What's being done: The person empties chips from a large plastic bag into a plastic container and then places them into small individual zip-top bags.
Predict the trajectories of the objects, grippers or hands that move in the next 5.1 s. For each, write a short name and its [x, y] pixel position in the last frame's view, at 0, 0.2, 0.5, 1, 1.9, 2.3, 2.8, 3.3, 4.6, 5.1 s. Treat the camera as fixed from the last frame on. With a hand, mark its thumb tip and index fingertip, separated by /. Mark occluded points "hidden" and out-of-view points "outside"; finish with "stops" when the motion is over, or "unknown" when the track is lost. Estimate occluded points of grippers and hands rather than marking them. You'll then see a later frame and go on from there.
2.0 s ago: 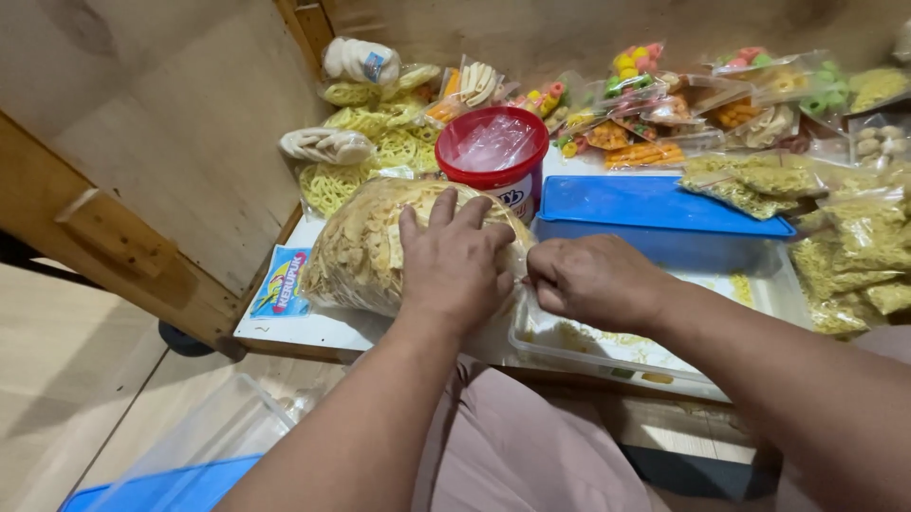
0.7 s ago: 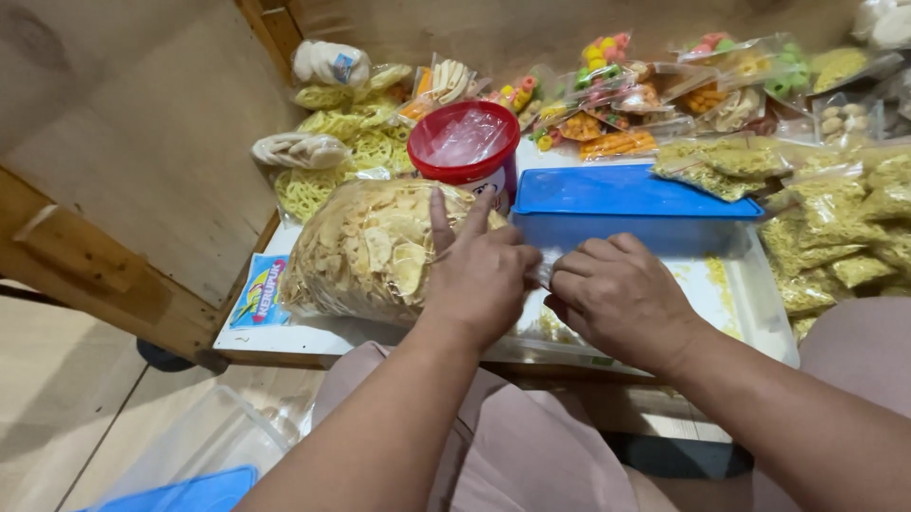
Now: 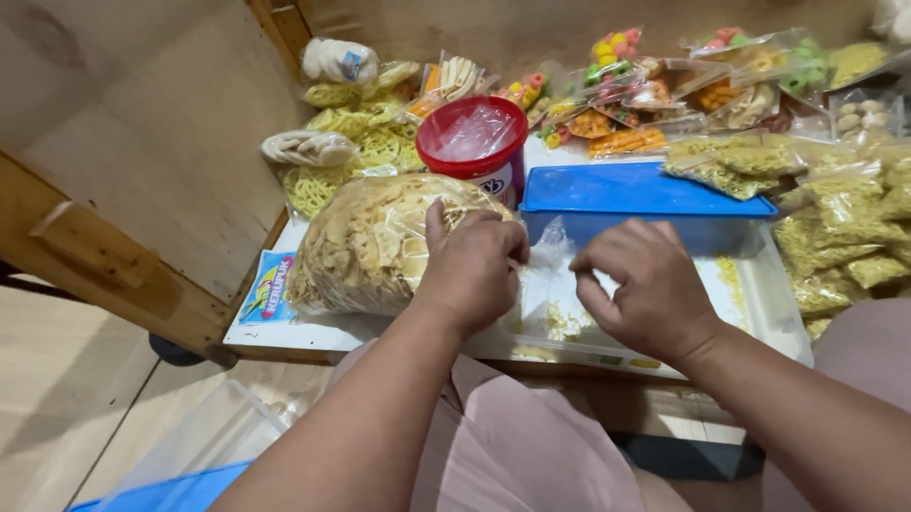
large clear plastic bag of chips: [399, 245] [401, 243] [393, 243] [398, 239] [409, 251] [413, 254] [426, 236] [433, 237] stops
thin red rubber band: hidden hidden [517, 275] [515, 286] [575, 382] hidden hidden hidden hidden hidden
left hand: [510, 268]/[525, 266] [511, 262]/[519, 241] [508, 274]/[520, 246] [494, 266]/[511, 267] [482, 177]/[482, 167] [377, 225]/[324, 284] [365, 235]/[394, 278] [391, 222]/[432, 276] [469, 329]/[448, 184] [436, 288]/[441, 203]
right hand: [578, 270]/[581, 277] [551, 248]/[534, 229] [524, 282]/[523, 273] [533, 295]/[535, 296] [568, 373]/[580, 386] [537, 306]/[557, 319] [628, 230]/[626, 235] [570, 281]/[569, 240] [579, 286]/[585, 215] [526, 293]/[521, 228]

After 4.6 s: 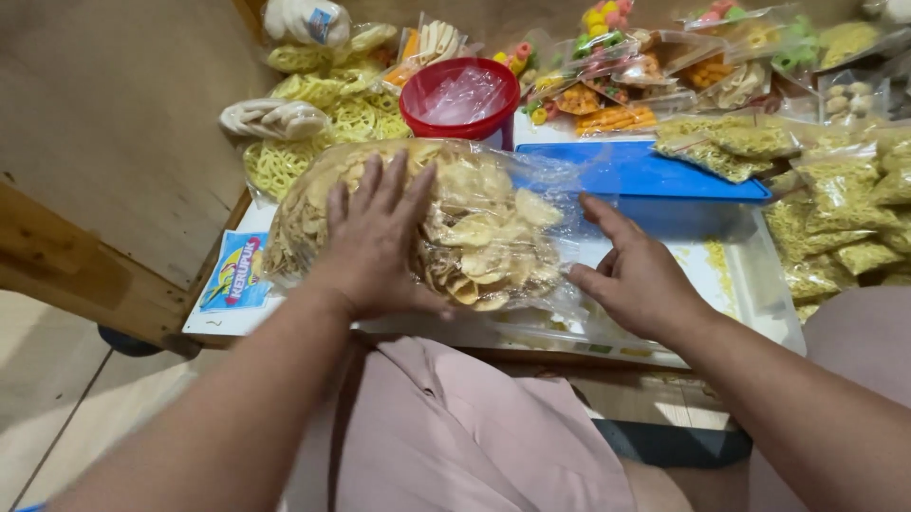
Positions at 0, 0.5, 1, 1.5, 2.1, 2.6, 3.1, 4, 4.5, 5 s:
left hand: [458, 322]/[434, 163] [420, 277]/[426, 183] [449, 307]/[453, 169] [439, 323]/[453, 179] [446, 308]/[449, 177] [441, 307]/[447, 185] [430, 302]/[435, 187] [419, 295]/[433, 194] [430, 293]/[449, 182] [437, 294]/[435, 182]
right hand: [575, 275]/[581, 199] [520, 283]/[515, 213] [557, 305]/[547, 274] [545, 285]/[550, 253] [495, 271]/[478, 217] [506, 286]/[490, 240] [480, 270]/[488, 260] [504, 287]/[490, 235] [481, 263]/[475, 239] [487, 261]/[488, 236]

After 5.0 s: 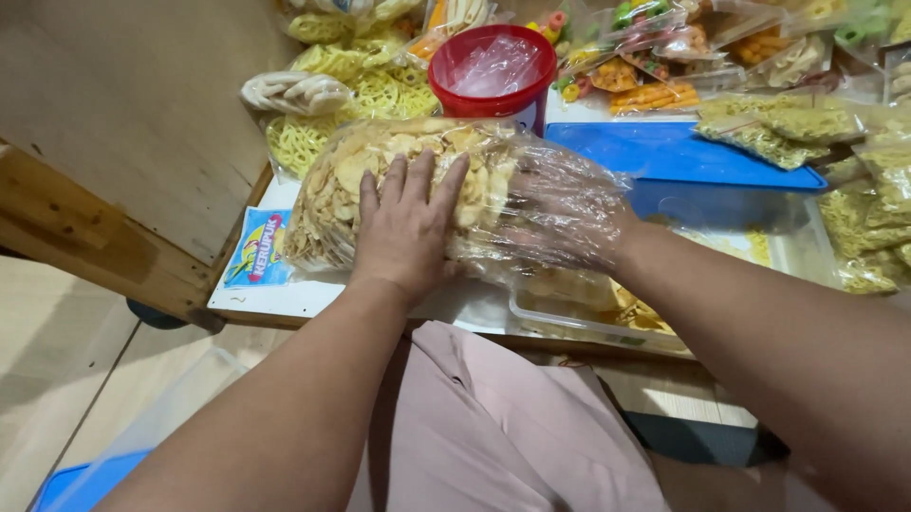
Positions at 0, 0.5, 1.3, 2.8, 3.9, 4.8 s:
large clear plastic bag of chips: [430, 199] [432, 201] [429, 202] [409, 187] [432, 152] [374, 193]
left hand: [461, 277]/[463, 159] [451, 271]/[455, 163] [440, 271]/[458, 174] [464, 214]/[470, 207] [388, 113]/[401, 120] [397, 233]/[406, 224]
right hand: [516, 245]/[516, 218] [542, 259]/[543, 230] [538, 270]/[550, 243] [544, 257]/[521, 219] [553, 128]/[563, 124] [533, 206]/[538, 212]

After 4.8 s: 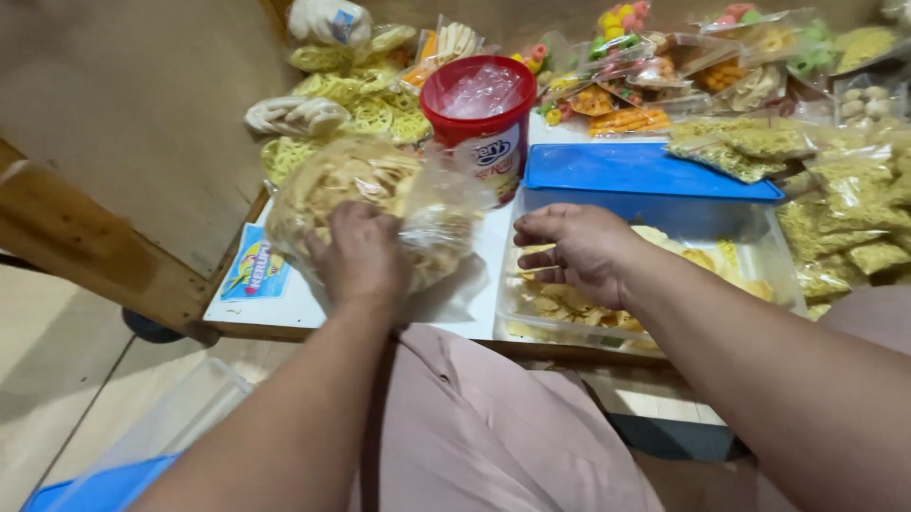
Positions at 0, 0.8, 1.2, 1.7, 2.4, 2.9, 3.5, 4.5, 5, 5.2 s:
left hand: [392, 248]/[400, 240] [475, 221]/[445, 193] [518, 284]/[497, 196] [497, 266]/[494, 244] [510, 274]/[508, 209] [578, 253]/[563, 224] outside outside outside outside
right hand: [518, 221]/[523, 227] [649, 226]/[650, 226] [678, 278]/[690, 243] [662, 303]/[640, 283] [722, 232]/[708, 224] [883, 212]/[876, 217] outside outside outside outside

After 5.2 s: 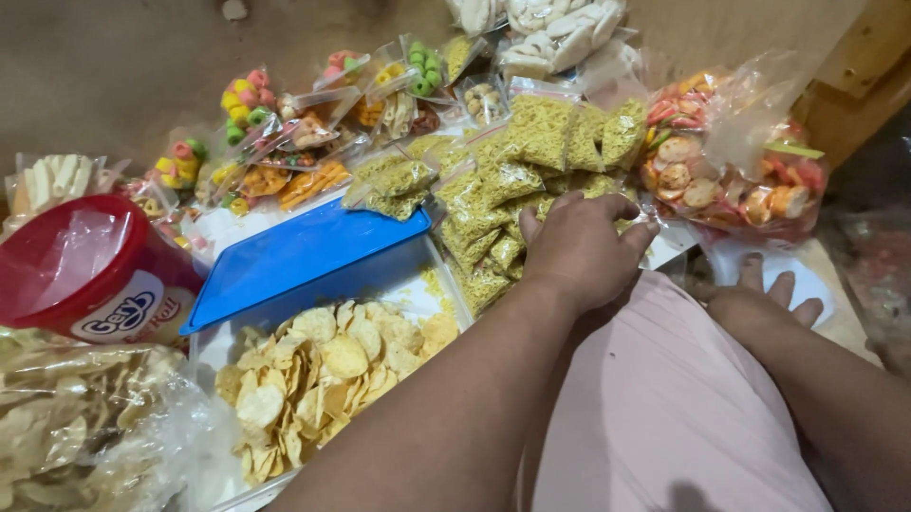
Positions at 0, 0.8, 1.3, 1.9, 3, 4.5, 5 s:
pack of small zip-top bags: hidden [699, 243] [514, 233] [474, 254] [244, 455] outside [112, 506]
left hand: [655, 225]/[636, 215] [632, 238]/[611, 212] [456, 240]/[450, 215] [411, 265]/[403, 230] [25, 480]/[194, 433] [98, 511]/[64, 460] outside/[80, 429]
right hand: [665, 313]/[676, 286] [749, 275]/[722, 249] [616, 282]/[586, 289] [663, 279]/[674, 273] [327, 315]/[330, 303] [138, 478]/[132, 477] [172, 438]/[161, 424]

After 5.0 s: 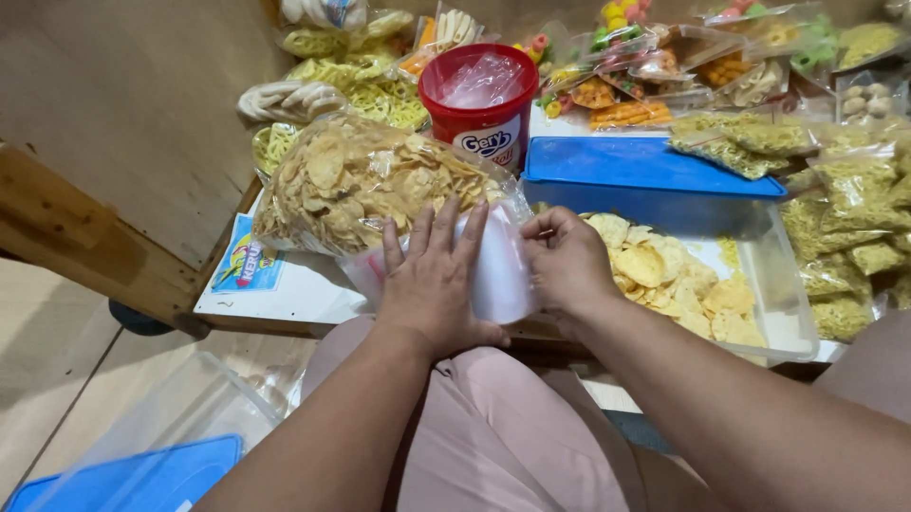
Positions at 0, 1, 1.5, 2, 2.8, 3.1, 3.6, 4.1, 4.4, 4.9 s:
pack of small zip-top bags: [477, 270] [466, 275] [468, 273] [467, 268] [426, 288] stops
single small clear zip-top bag: hidden hidden hidden [517, 228] [692, 203] [669, 227] [669, 237] [641, 230] [653, 228] [648, 240]
left hand: [511, 347]/[482, 205] [506, 325]/[478, 204] [501, 319]/[473, 208] [515, 301]/[443, 222] [586, 262]/[573, 231] [678, 252]/[670, 261] [636, 261]/[635, 276] [641, 256]/[636, 276] [674, 287]/[654, 301] [660, 274]/[646, 296]
right hand: [522, 249]/[518, 235] [491, 266]/[493, 276] [477, 268]/[501, 273] [575, 210]/[576, 217] [744, 216]/[750, 211] [643, 287]/[651, 268] [647, 283]/[645, 278] [659, 255]/[655, 258] [691, 243]/[685, 239] [660, 267]/[656, 223]

